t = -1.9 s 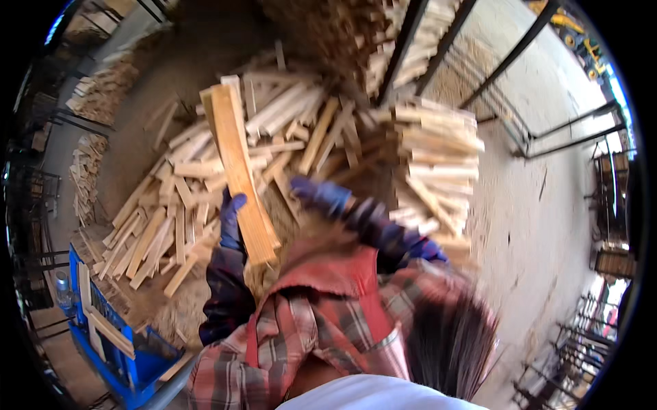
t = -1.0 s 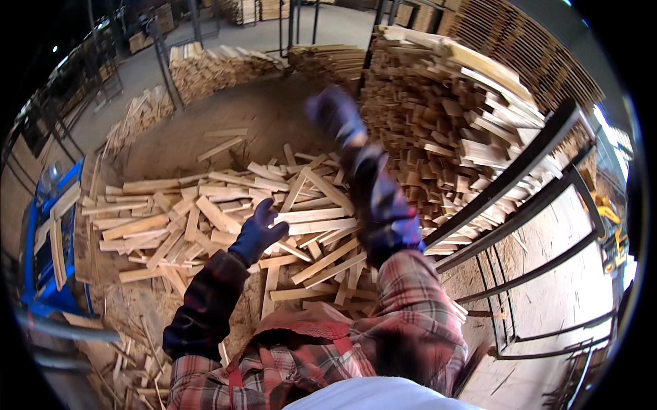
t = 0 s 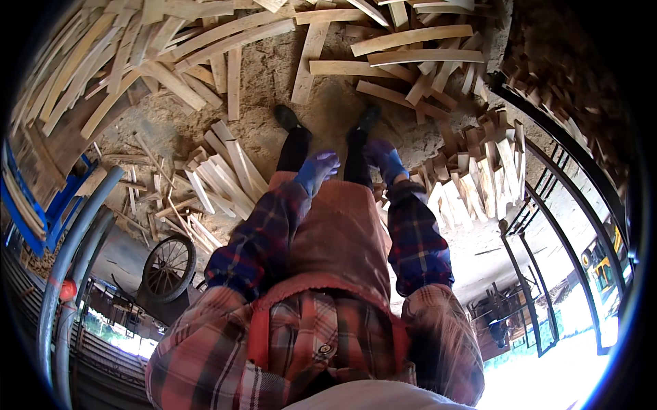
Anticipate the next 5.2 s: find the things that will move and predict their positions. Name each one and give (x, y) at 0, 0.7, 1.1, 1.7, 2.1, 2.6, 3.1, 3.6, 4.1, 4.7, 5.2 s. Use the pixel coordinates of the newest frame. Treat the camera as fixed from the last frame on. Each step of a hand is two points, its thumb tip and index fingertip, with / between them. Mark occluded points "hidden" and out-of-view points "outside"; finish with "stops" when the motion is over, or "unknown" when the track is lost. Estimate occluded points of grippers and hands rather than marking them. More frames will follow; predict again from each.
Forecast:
wide golden wooden slat: (411, 39) (411, 39) (403, 40) (356, 117) (283, 177) (531, 259) hidden hidden hidden hidden hidden
narrow pale wooden slat: (426, 56) (403, 46) (409, 45) (371, 129) hidden (558, 354) hidden hidden hidden hidden hidden
left hand: (338, 156)/(337, 154) (352, 103)/(352, 98) (343, 94)/(340, 87) (352, 165)/(355, 170) (292, 180)/(299, 180) (367, 210)/(354, 181) (574, 375)/(581, 327) (484, 281)/(492, 228) (407, 191)/(402, 182) (377, 86)/(373, 87) (413, 78)/(407, 76)
right hand: (372, 145)/(370, 142) (396, 44)/(408, 49) (388, 50)/(415, 58) (354, 147)/(371, 136) (488, 180)/(547, 94) (575, 301)/(559, 296) unknown

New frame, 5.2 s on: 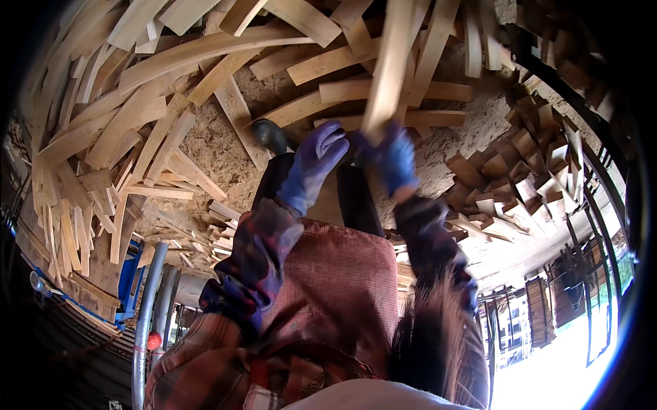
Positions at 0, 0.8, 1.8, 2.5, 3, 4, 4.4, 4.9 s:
long pale wooden slat: (390, 61) (356, 110) (334, 64) (364, 88) (353, 205) hidden hidden hidden
broad pale wooden slat: (433, 46) (433, 46) (357, 48) (364, 55) (355, 143) hidden hidden hidden
light wooden slat: (472, 41) (472, 41) (472, 41) (442, 61) (378, 153) hidden hidden hidden
left hand: (345, 145)/(345, 130) (342, 167)/(342, 153) (314, 158)/(312, 127) (345, 159)/(327, 128) (335, 212)/(324, 173) unknown
right hand: (359, 137)/(388, 121) (388, 108)/(408, 91) (489, 50)/(511, 57) (415, 93)/(448, 70) (329, 261)/(368, 222) unknown

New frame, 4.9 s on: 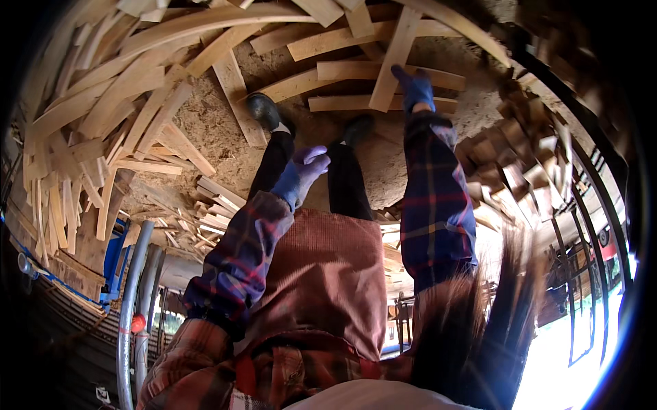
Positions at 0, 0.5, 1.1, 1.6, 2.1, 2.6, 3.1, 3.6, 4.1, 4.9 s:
long tan wooden slat: (395, 56) (361, 92) (340, 109) (266, 179) (277, 156) (276, 142) (292, 189) (263, 179) (288, 139) (307, 196)
short brown wooden slat: hidden (395, 85) (435, 112) (506, 232) hidden hidden hidden hidden hidden hidden
slim tan wooden slat: (380, 104) (380, 104) (380, 104) (380, 104) (386, 100) (402, 71) (308, 192) (519, 253) hidden hidden
wide tan wooden slat: (388, 72) (388, 72) (388, 72) (388, 72) (388, 72) (407, 63) (299, 198) (266, 197) (302, 167) (311, 208)
tan wooden slat: (344, 38) (344, 38) (344, 38) (344, 38) (344, 38) (344, 38) (344, 38) (344, 38) (398, 24) hidden
left hand: (333, 158)/(331, 150) (351, 143)/(344, 127) (322, 150)/(333, 142) (280, 236)/(279, 222) (282, 205)/(283, 199) (287, 199)/(288, 191) (290, 233)/(293, 221) (267, 223)/(281, 219) (293, 213)/(297, 203) (305, 230)/(317, 223)
right hand: (401, 68)/(416, 71) (407, 56)/(400, 63) (415, 130)/(412, 126) (447, 216)/(436, 208) (355, 87)/(361, 93) (386, 58)/(387, 66) (293, 219)/(301, 202) (508, 238)/(510, 229) (340, 31)/(336, 32) (302, 261)/(322, 230)

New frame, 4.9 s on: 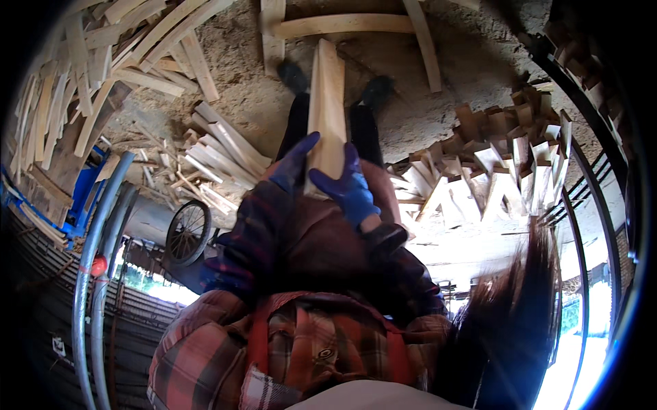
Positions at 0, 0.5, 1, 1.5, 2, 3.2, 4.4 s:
long tan wooden slat: (324, 118) (321, 112) (315, 122) (320, 118) (325, 116) (323, 127) (85, 338)
wide tan wooden slat: (333, 123) (334, 99) (326, 120) (331, 97) (333, 98) (332, 123) (104, 361)
thin brown wooden slat: (425, 43) (427, 29) (488, 173) hidden hidden hidden hidden
pale wooden slat: hidden hidden outside outside (399, 12) hidden hidden
broad light wooden slat: hidden hidden hidden outside outside (366, 21) (41, 278)
left hand: (323, 144)/(331, 145) (325, 162)/(316, 142) (324, 156)/(320, 140) (322, 157)/(332, 152) (327, 156)/(332, 146) (326, 156)/(324, 139) (160, 344)/(128, 301)
right hand: (315, 174)/(338, 149) (416, 40)/(434, 34) (469, 175)/(480, 159) (363, 22)/(363, 17) (360, 13)/(361, 13) (392, 67)/(394, 76) (173, 356)/(153, 320)

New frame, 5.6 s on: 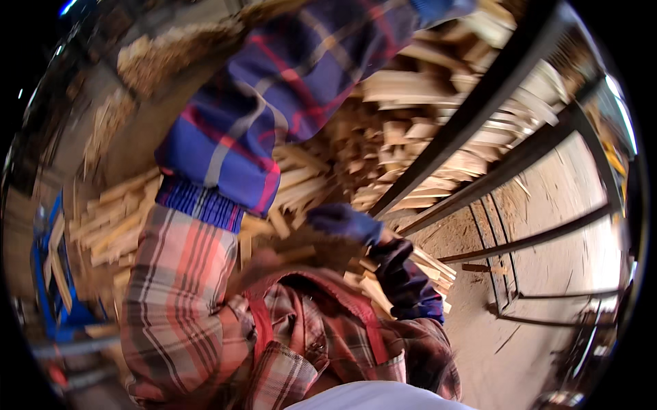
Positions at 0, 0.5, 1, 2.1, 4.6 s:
yellowish wooden slat: (293, 255) (293, 255) (293, 255) (276, 242) hidden
dusty wide wooden slat: (241, 262) (241, 262) (241, 262) (230, 279) hidden
left hand: outside (228, 256)/(227, 259) (252, 288)/(247, 289) (248, 302)/(251, 303) (188, 298)/(195, 299)
right hand: (326, 230)/(318, 215) (310, 258)/(311, 261) (292, 262)/(294, 252) (261, 247)/(265, 242) (190, 210)/(194, 213)

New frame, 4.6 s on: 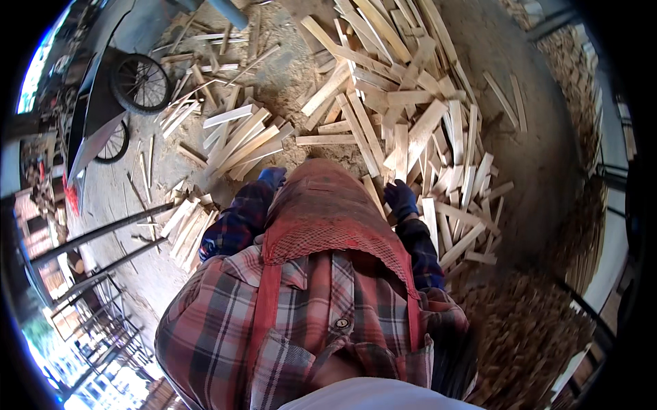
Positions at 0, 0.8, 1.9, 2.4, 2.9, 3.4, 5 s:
whitish wooden slat: (425, 133) (425, 133) (437, 109) (481, 67) (481, 67) (481, 67) hidden
short wooden offcut: hidden hidden hidden hidden (444, 70) (509, 75) hidden
bunch of tan wooden slats: hidden hidden hidden hidden (411, 82) (411, 82) (276, 135)
left hand: (286, 167)/(286, 171) (265, 146)/(261, 146) (315, 139)/(312, 145) (331, 132)/(331, 139) (319, 147)/(320, 151) (377, 76)/(371, 68) (278, 135)/(267, 141)
right hand: (398, 181)/(394, 179) (360, 170)/(357, 170) (464, 124)/(467, 124) (436, 86)/(449, 69) (435, 66)/(448, 58) (453, 115)/(458, 116) (280, 135)/(277, 142)

